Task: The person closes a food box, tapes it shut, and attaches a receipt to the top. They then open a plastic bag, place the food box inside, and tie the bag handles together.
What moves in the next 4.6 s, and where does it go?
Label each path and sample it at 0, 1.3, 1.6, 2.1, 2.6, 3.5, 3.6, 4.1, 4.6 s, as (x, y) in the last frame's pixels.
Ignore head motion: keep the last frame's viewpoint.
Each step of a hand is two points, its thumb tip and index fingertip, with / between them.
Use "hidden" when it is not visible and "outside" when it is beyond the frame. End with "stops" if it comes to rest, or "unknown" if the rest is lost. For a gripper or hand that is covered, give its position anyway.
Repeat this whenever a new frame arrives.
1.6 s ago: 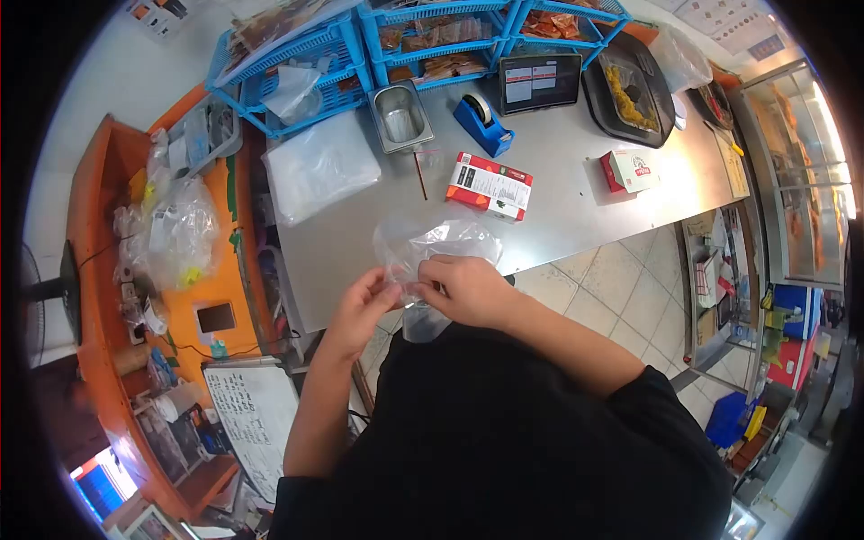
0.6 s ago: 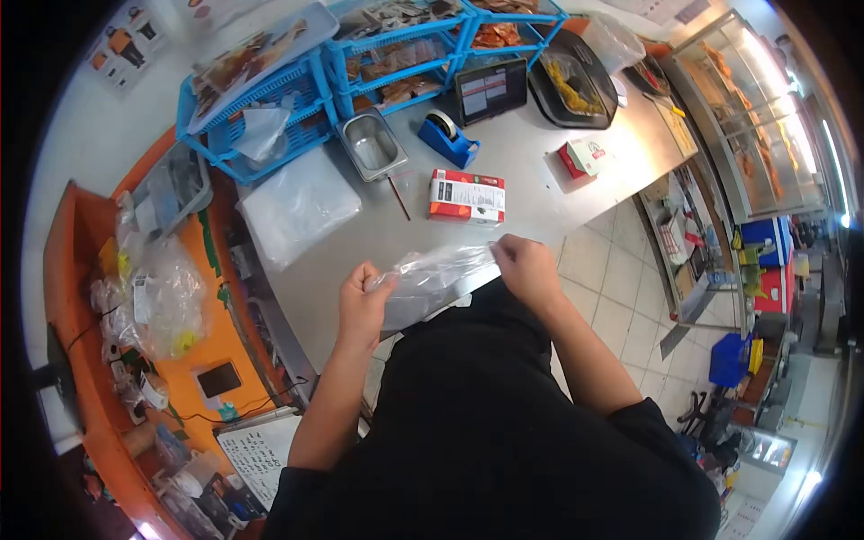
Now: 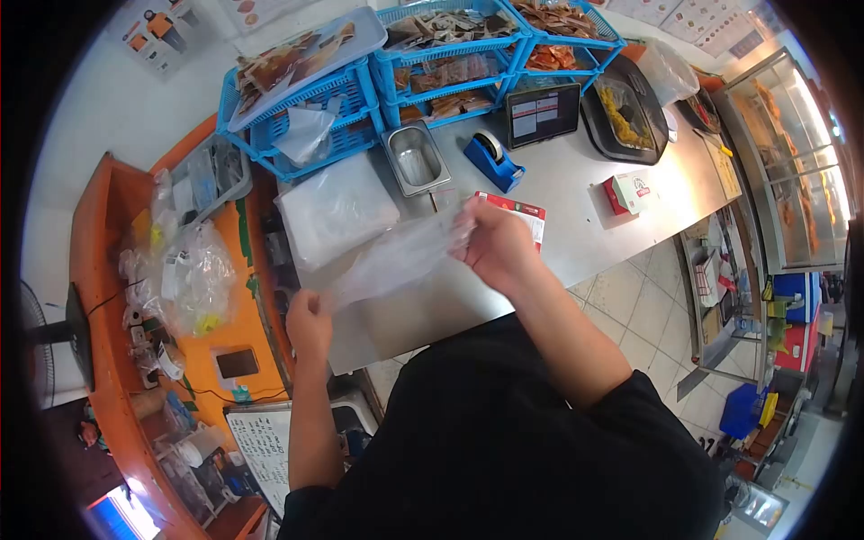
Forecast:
clear plastic bag: (394, 259) (454, 185) (505, 151) (472, 211) (434, 283) (416, 303) (408, 293) (395, 302) (409, 287)
left hand: (327, 295)/(314, 308) (358, 165)/(356, 164) (355, 154)/(355, 139) (461, 291)/(413, 215) (358, 280)/(360, 273) (407, 312)/(382, 297) (388, 312)/(371, 305) (372, 316)/(374, 311) (375, 301)/(377, 311)
right hand: (472, 205)/(465, 206) (547, 199)/(555, 195) (629, 126)/(654, 149) (527, 235)/(541, 216) (512, 270)/(491, 250) (420, 324)/(397, 291) (426, 316)/(398, 286) (414, 319)/(416, 287) (456, 263)/(459, 251)

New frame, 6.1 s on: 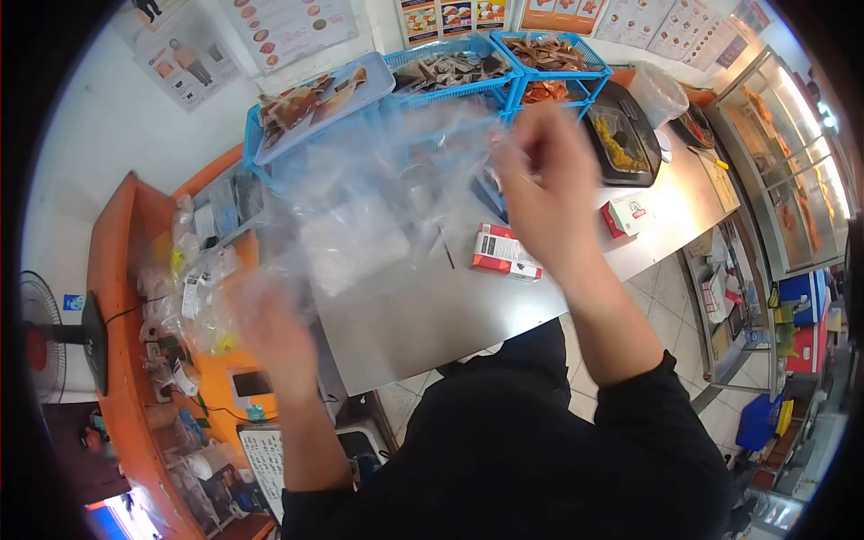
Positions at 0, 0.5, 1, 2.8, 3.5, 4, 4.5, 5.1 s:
clear plastic bag: (371, 202) (366, 264) (264, 197) (384, 297) (410, 335) (414, 315) (404, 291) (401, 254)
left hand: (284, 294)/(278, 288) (277, 347)/(272, 334) (231, 313)/(219, 294) (324, 328)/(325, 334) (349, 351)/(347, 354) (366, 318)/(356, 314) (361, 294)/(347, 277) (372, 275)/(363, 257)
right hand: (495, 179)/(509, 180) (437, 314)/(439, 309) (408, 311)/(398, 295) (420, 297)/(427, 288) (458, 327)/(475, 339) (449, 294)/(481, 304) (447, 261)/(475, 267) (349, 177)/(340, 168)

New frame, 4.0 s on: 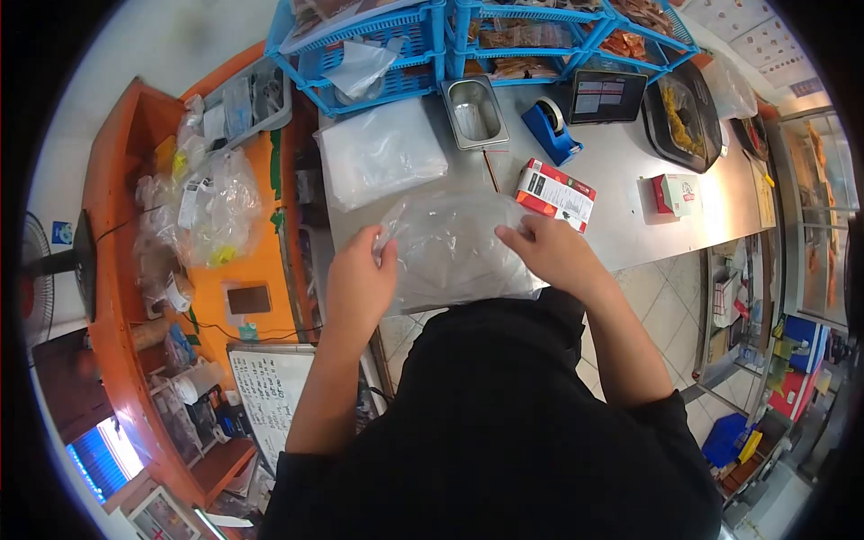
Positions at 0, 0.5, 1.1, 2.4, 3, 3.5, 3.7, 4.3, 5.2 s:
clear plastic bag: (452, 250) (445, 219) (448, 175) (418, 164) (416, 157) (453, 210) (468, 226) (454, 245) (462, 238)
thin clear plastic glove: hidden hidden hidden (375, 69) (387, 54) (485, 214) (442, 232) hidden hidden
left hand: (392, 245)/(380, 237) (392, 215)/(377, 193) (410, 195)/(400, 171) (416, 196)/(409, 172) (414, 188)/(404, 160) (409, 211)/(391, 177) (423, 243)/(408, 203) (398, 268)/(376, 222) (411, 257)/(383, 224)
right hand: (499, 233)/(529, 252) (505, 194)/(532, 208) (396, 77)/(385, 66) (379, 59)/(386, 52) (408, 48)/(407, 53) (493, 242)/(491, 234) (438, 241)/(441, 229) (501, 273)/(510, 249) (534, 217)/(540, 159)

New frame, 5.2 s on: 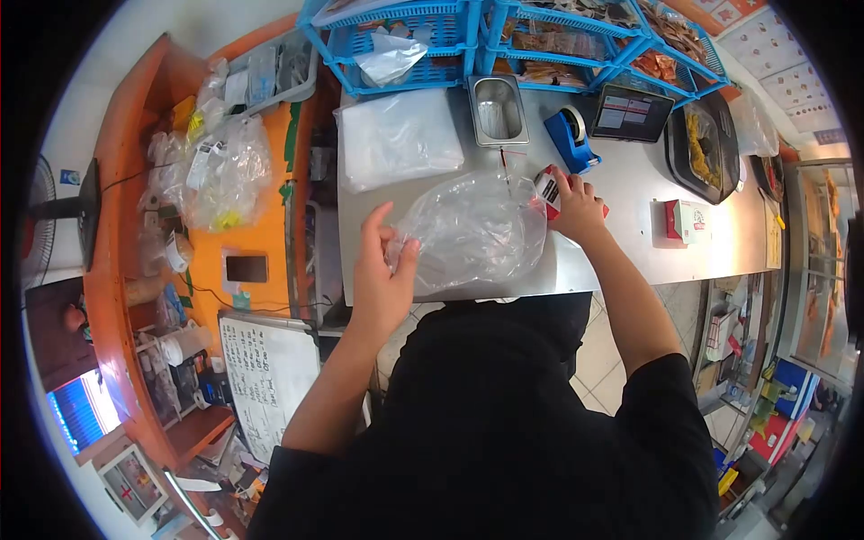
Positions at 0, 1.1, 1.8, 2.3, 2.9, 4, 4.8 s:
clear plastic bag: (470, 232) (479, 222) (463, 208) (468, 195) (475, 201) (486, 207) (482, 208)
red food box with receipt: (567, 198) (469, 230) (452, 209) (452, 209) (473, 216) (479, 219) (466, 225)
left hand: (416, 245)/(392, 208) (402, 214)/(386, 189) (389, 202)/(368, 164) (377, 215)/(354, 162) (466, 235)/(464, 182) (468, 240)/(467, 170) (399, 153)/(390, 149)
right hand: (544, 223)/(557, 167) (458, 250)/(431, 208) (552, 244)/(556, 221) (589, 224)/(599, 193) (479, 240)/(468, 187) (467, 237)/(456, 188) (568, 235)/(585, 207)

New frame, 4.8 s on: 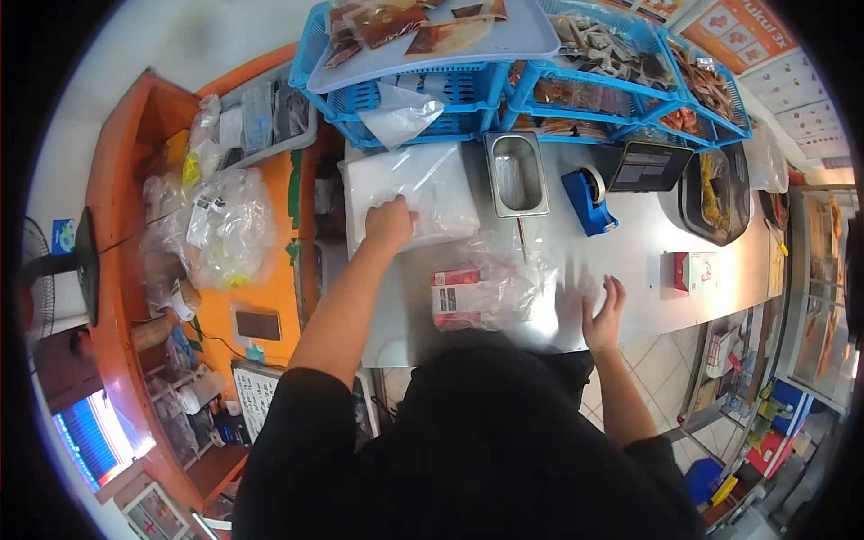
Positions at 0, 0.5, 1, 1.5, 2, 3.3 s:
clear plastic bag: (412, 196) (413, 197) (562, 433) (647, 389) (678, 452) (676, 438)
left hand: (412, 215)/(401, 210) (393, 205)/(388, 205) (563, 402)/(569, 382) (614, 430)/(606, 414) (671, 457)/(678, 442) (640, 404)/(643, 399)
right hand: (580, 303)/(599, 278) (556, 344)/(578, 320) (588, 311)/(559, 312) (674, 377)/(665, 359) (682, 460)/(684, 446) (704, 468)/(698, 469)

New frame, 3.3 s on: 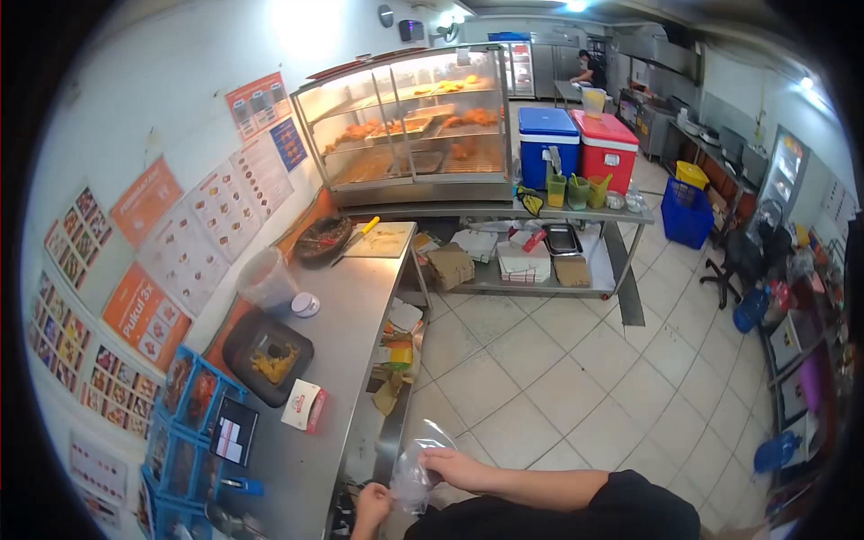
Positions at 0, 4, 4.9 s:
clear plastic bag: (419, 470) hidden (289, 479)

